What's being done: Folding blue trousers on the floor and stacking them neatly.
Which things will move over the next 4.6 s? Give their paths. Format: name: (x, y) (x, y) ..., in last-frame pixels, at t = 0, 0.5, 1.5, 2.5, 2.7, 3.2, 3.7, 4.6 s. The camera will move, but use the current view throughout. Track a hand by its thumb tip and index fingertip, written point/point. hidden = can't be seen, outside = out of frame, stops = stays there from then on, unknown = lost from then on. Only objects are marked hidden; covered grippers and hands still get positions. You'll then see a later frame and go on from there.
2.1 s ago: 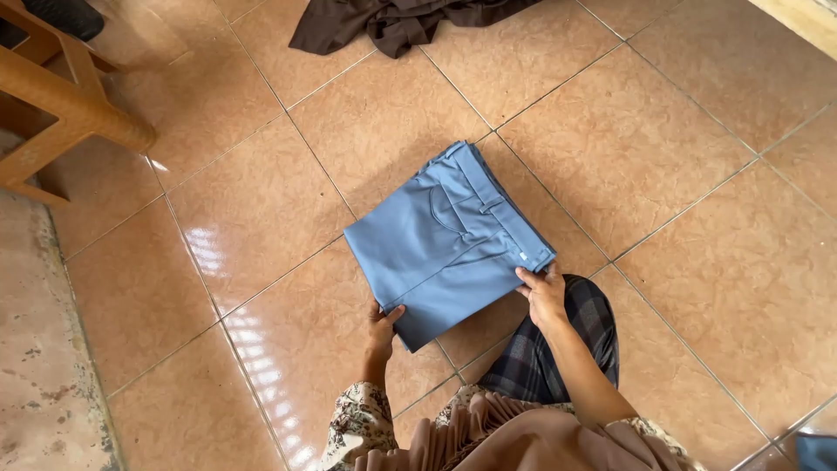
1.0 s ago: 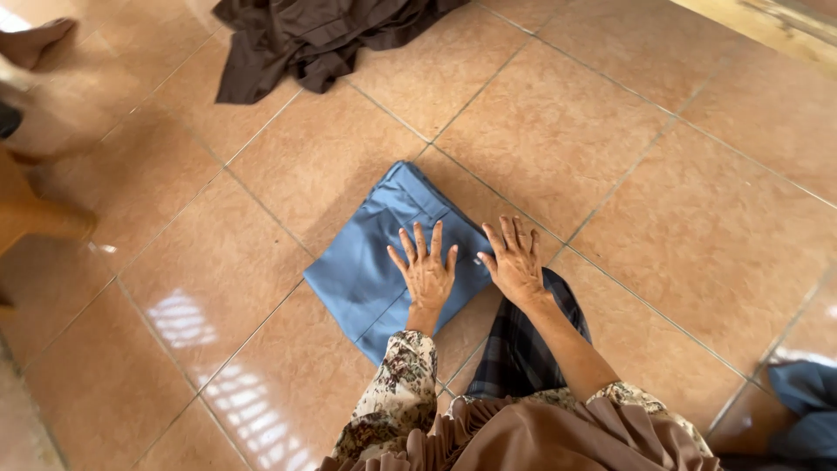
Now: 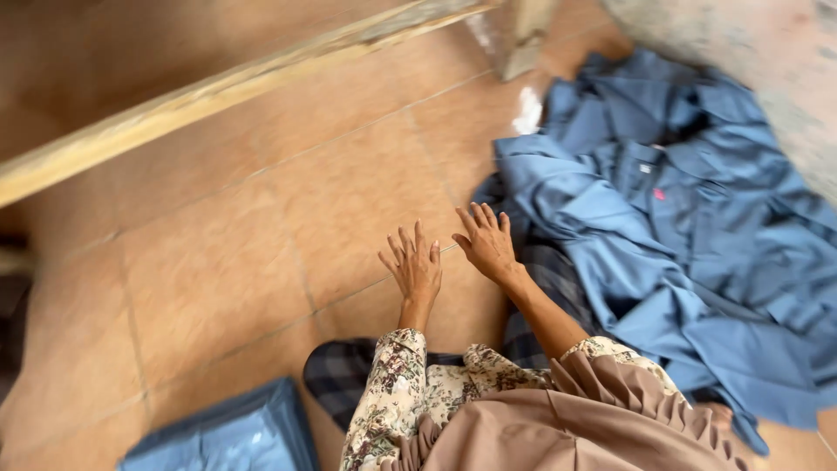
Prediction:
blue trousers: hidden (673, 282) (691, 267) (721, 227) (662, 242) (647, 239) (675, 220) (600, 304)
left hand: (436, 244)/(419, 223) (620, 240)/(618, 209) (631, 225)/(619, 206) (601, 202)/(619, 184) (548, 198)/(564, 194) (588, 196)/(583, 198) (638, 164)/(631, 163) (473, 281)/(476, 272)
right hand: (454, 236)/(458, 208) (639, 232)/(661, 214) (748, 247)/(745, 237) (667, 298)/(668, 290) (584, 355)/(567, 344) (743, 219)/(753, 171) (773, 227)/(804, 212) (677, 277)/(676, 261)

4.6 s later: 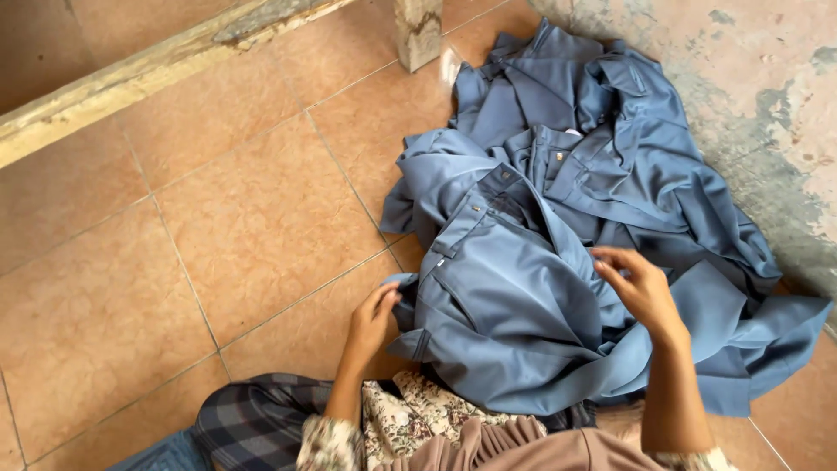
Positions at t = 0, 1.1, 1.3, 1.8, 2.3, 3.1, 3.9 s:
blue trousers: (523, 307) (507, 316) (497, 325) (494, 334) (544, 325) (511, 330) (515, 335)
left hand: (392, 298)/(396, 287) (399, 360)/(402, 357) (390, 351)/(392, 342) (378, 323)/(377, 317) (419, 275)/(411, 248) (357, 282)/(339, 272) (347, 305)/(328, 297)
right hand: (597, 269)/(595, 252) (475, 219)/(488, 209) (455, 227)/(464, 216) (388, 332)/(388, 309) (426, 278)/(425, 260) (547, 349)/(540, 329) (609, 370)/(610, 353)

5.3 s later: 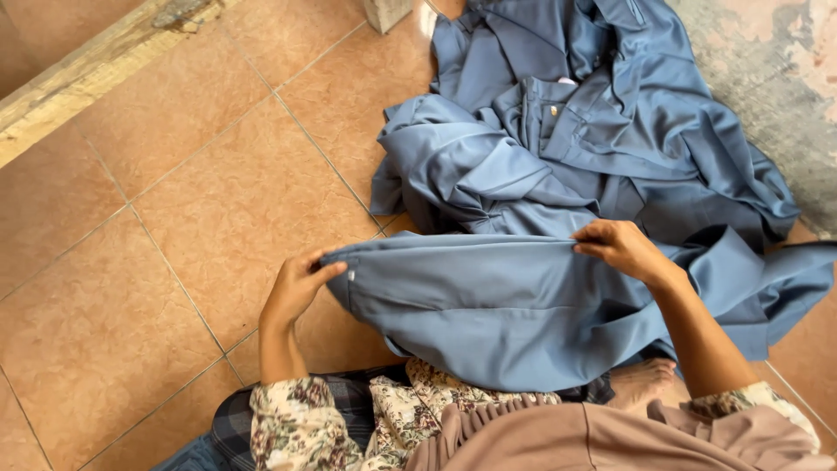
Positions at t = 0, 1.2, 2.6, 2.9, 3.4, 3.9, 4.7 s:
blue trousers: (523, 301) (398, 198) (206, 345) (198, 359) (216, 345) (200, 347) (197, 351)
left hand: (347, 268)/(345, 249) (231, 321)/(232, 313) (92, 447)/(117, 455) (178, 390)/(130, 425) (308, 353)/(301, 338) (284, 339)/(277, 336) (301, 346)/(296, 344)
right hand: (579, 251)/(573, 243) (398, 245)/(398, 244) (332, 345)/(308, 335) (329, 343)/(308, 337) (388, 302)/(392, 265) (362, 257)/(363, 247) (358, 274)/(347, 241)

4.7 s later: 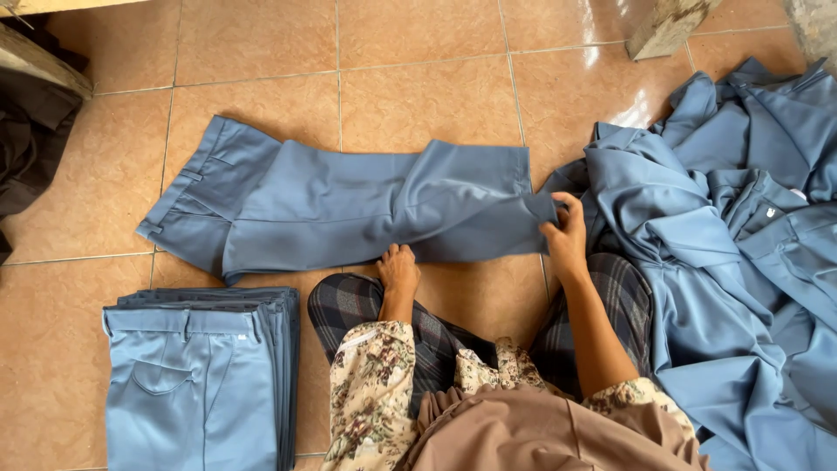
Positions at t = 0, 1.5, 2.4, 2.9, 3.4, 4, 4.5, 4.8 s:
blue trousers: (353, 209) (344, 199) (331, 197) (324, 200) (338, 190) (338, 206) (321, 216) (324, 199)
left hand: (410, 262)/(408, 258) (356, 227)/(361, 236) (354, 227)/(357, 238) (353, 221)/(353, 234) (333, 215)/(346, 232) (369, 243)/(363, 251) (365, 245)/(340, 253) (342, 245)/(322, 259)
right hand: (540, 231)/(552, 197) (534, 241)/(526, 211) (514, 174)/(512, 169) (477, 172)/(489, 166) (517, 183)/(524, 163) (522, 242)/(540, 237) (488, 218)/(497, 206) (516, 157)/(531, 125)

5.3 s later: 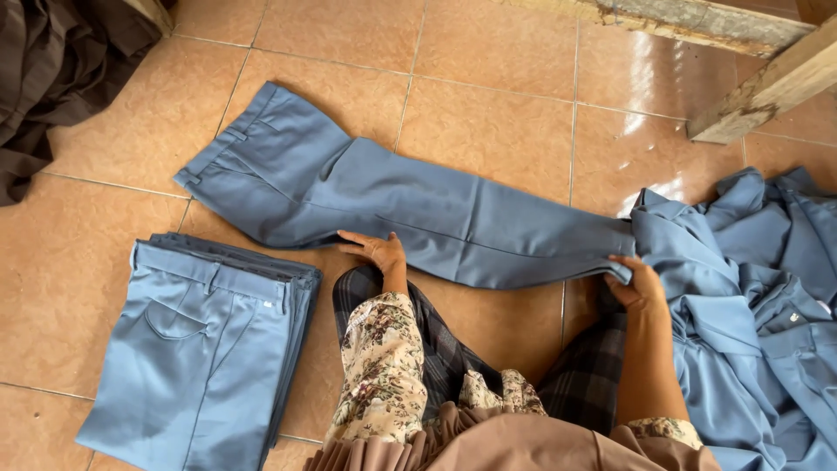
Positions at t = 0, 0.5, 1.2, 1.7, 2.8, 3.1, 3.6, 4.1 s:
blue trousers: (399, 209) (454, 216) (408, 213) (414, 213) (509, 233) (500, 232) (489, 235) (501, 229)
left hand: (389, 232)/(341, 235) (529, 289)/(525, 270) (514, 351)/(512, 340) (426, 244)/(416, 233) (511, 296)/(515, 269) (529, 343)/(527, 324) (531, 335)/(532, 334) (435, 244)/(423, 234)
right hand: (616, 257)/(622, 248) (715, 262)/(720, 226) (521, 246)/(523, 229) (553, 294)/(559, 279) (646, 243)/(655, 214) (521, 209)/(533, 179) (509, 285)/(512, 253) (531, 272)/(527, 240)

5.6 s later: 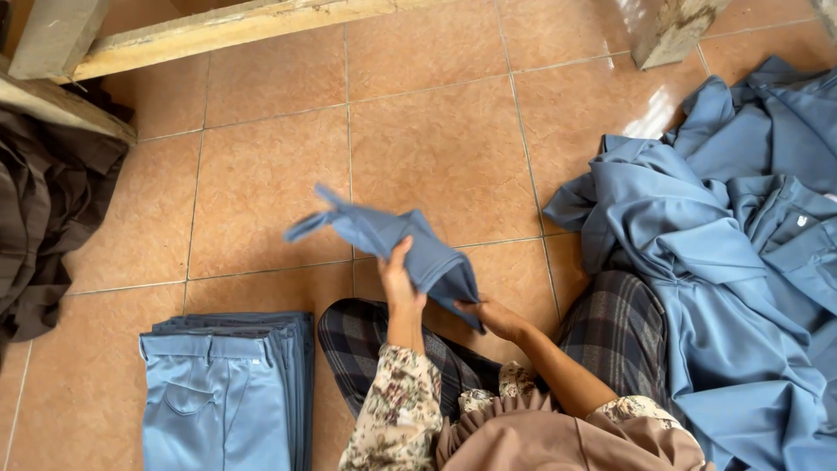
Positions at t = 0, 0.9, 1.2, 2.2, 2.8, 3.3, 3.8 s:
blue trousers: (405, 249) (458, 234) (446, 267) (181, 450) (184, 448) stops
left hand: (410, 236)/(390, 228) (440, 276)/(432, 277) (428, 294)/(407, 287) outside outside outside (231, 382)/(178, 388)
right hand: (453, 306)/(454, 307) (495, 262)/(491, 268) (518, 237)/(514, 245) (213, 397)/(231, 357) (221, 393)/(233, 356) (217, 384)/(196, 352) (243, 369)/(216, 345)

